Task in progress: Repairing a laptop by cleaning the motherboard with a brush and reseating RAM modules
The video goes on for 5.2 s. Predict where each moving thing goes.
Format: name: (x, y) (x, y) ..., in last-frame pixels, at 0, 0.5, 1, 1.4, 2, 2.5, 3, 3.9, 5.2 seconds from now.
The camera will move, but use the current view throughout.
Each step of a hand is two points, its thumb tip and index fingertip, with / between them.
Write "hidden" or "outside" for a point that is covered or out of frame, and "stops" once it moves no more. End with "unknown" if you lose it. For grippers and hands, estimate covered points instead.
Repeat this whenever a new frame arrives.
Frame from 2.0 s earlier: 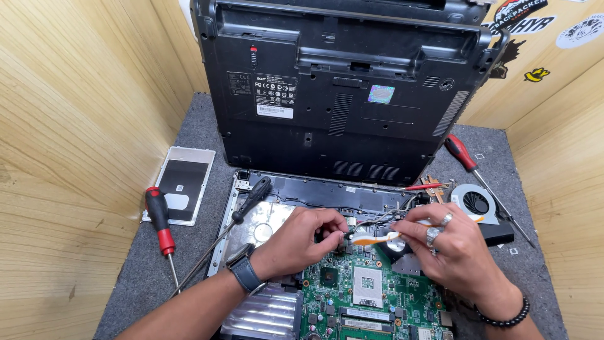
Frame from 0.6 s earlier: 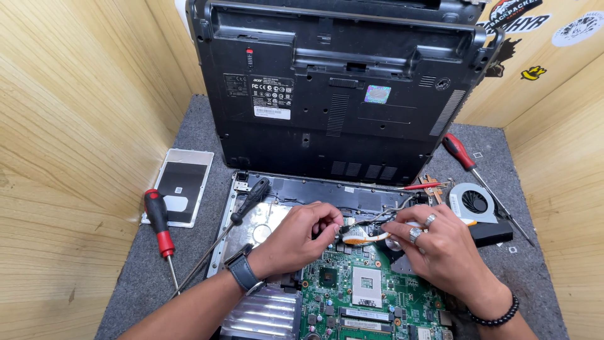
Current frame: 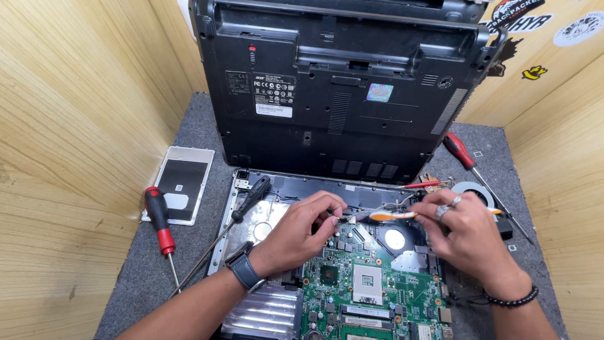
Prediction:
orange and white toothbrush: (412, 215) (392, 224) (390, 222) (384, 233) (387, 230) (402, 218) (390, 228) (441, 189) (389, 227)
grey display cable with connector: (382, 208) (383, 213) (383, 213) (386, 214) (386, 216) (389, 212) (387, 214) (426, 159) (426, 159)
left hand: (335, 218)/(338, 223) (339, 231)/(344, 234) (346, 242)/(340, 228) (343, 241)/(345, 230) (345, 242)/(344, 231) (344, 237)/(341, 228) (342, 235)/(338, 232) (332, 215)/(330, 218) (340, 233)/(347, 219)
right hand: (419, 218)/(409, 211) (396, 227)/(392, 218) (394, 225)/(390, 217) (390, 235)/(383, 228) (391, 233)/(385, 227) (408, 219)/(403, 215) (393, 230)/(388, 223) (447, 194)/(444, 187) (392, 228)/(382, 220)

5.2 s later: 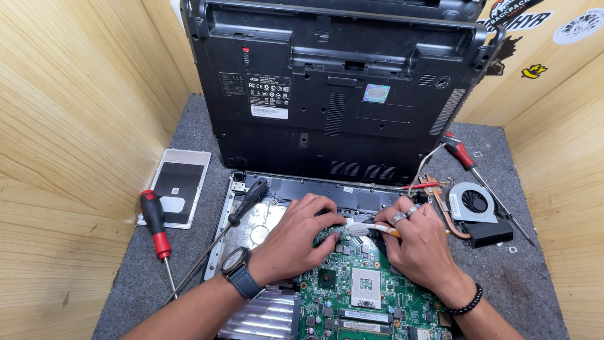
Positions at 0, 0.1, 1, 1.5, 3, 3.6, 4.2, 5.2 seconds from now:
orange and white toothbrush: (387, 229) (387, 231) (384, 229) (399, 230) (406, 237) (396, 241) (393, 234) (395, 228)
left hand: (338, 236)/(345, 222) (338, 237)/(345, 222) (325, 229)/(344, 222) (341, 240)/(351, 223) (338, 260)/(357, 249) (339, 259)/(358, 250) (338, 258)/(358, 247) (328, 220)/(325, 223)
right hand: (390, 230)/(381, 223) (387, 232)/(380, 225) (384, 231)/(383, 229) (392, 230)/(387, 227) (420, 242)/(403, 235) (416, 245)/(408, 242) (411, 241)/(401, 236) (415, 232)/(402, 229)

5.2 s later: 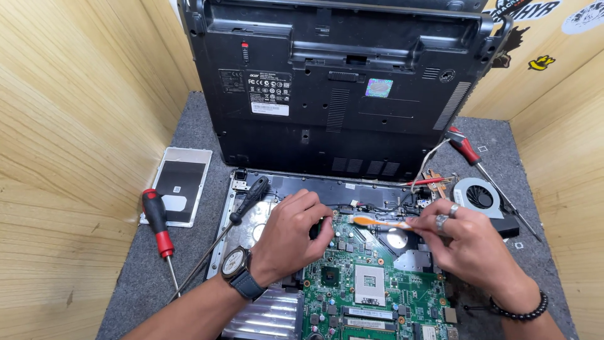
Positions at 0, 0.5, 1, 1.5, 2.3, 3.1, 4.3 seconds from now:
orange and white toothbrush: (398, 225) (389, 248) (368, 278) (364, 263) (371, 227) (402, 224) (379, 240)
left hand: (330, 218)/(328, 220) (331, 221)/(329, 222) (331, 220)/(328, 222) (329, 219)/(328, 220) (315, 203)/(319, 208) (325, 211)/(328, 212) (325, 212)/(328, 213)
right hand: (419, 229)/(406, 225) (408, 249)/(397, 247) (388, 275)/(376, 273) (385, 264)/(374, 260) (391, 232)/(391, 235) (424, 226)/(428, 233) (396, 242)/(393, 239)

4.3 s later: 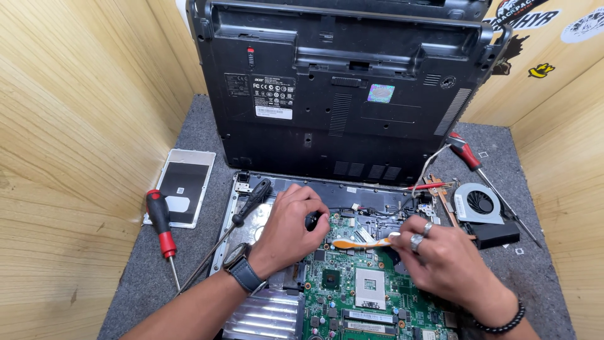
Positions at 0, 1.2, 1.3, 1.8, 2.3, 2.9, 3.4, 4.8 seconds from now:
orange and white toothbrush: (379, 244) (366, 247) (378, 248) (393, 253) (407, 253) (413, 259) (412, 259) (385, 265)
right hand: (396, 246)/(393, 243) (378, 252)/(377, 249) (395, 252)/(394, 251) (411, 254)/(408, 255) (423, 248)/(422, 253) (427, 253)/(432, 258) (424, 255)/(426, 260) (404, 262)/(403, 265)

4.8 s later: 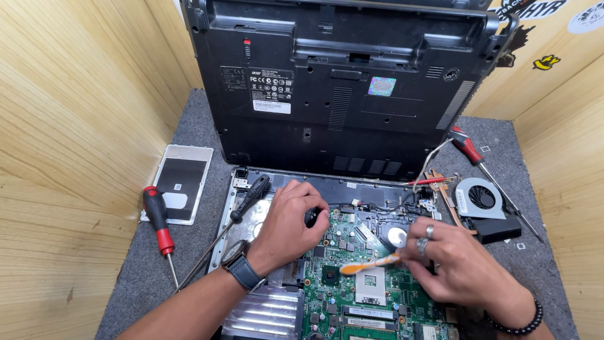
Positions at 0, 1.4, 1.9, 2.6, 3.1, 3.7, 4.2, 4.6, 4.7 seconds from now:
orange and white toothbrush: (385, 261) (359, 282) (348, 278) (364, 245) (370, 236) (376, 219) (381, 223) (388, 224) (387, 224)
right hand: (404, 258)/(403, 261) (373, 277)/(387, 282) (363, 278)/(365, 276) (380, 247)/(382, 248) (386, 239)/(390, 240) (392, 226)/(390, 225) (396, 230)/(396, 228) (403, 229)/(403, 231) (405, 231)/(406, 233)

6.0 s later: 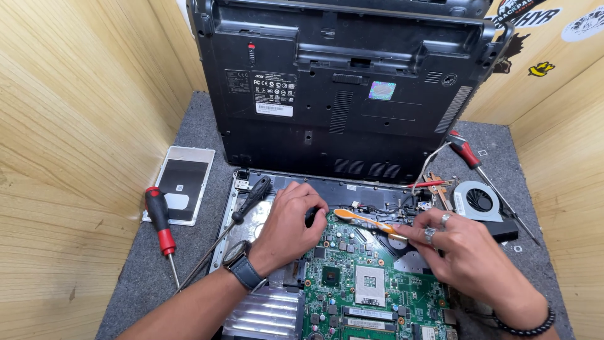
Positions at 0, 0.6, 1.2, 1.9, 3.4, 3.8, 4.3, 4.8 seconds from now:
orange and white toothbrush: (379, 225) (373, 227) (388, 228) (387, 228) (389, 229) (392, 228) (395, 227) (377, 229)
right hand: (415, 243)/(392, 227) (417, 248)/(387, 227) (437, 241)/(402, 224) (446, 240)/(402, 222) (429, 234)/(404, 224) (430, 234)/(405, 225) (429, 234)/(411, 224) (425, 236)/(390, 223)

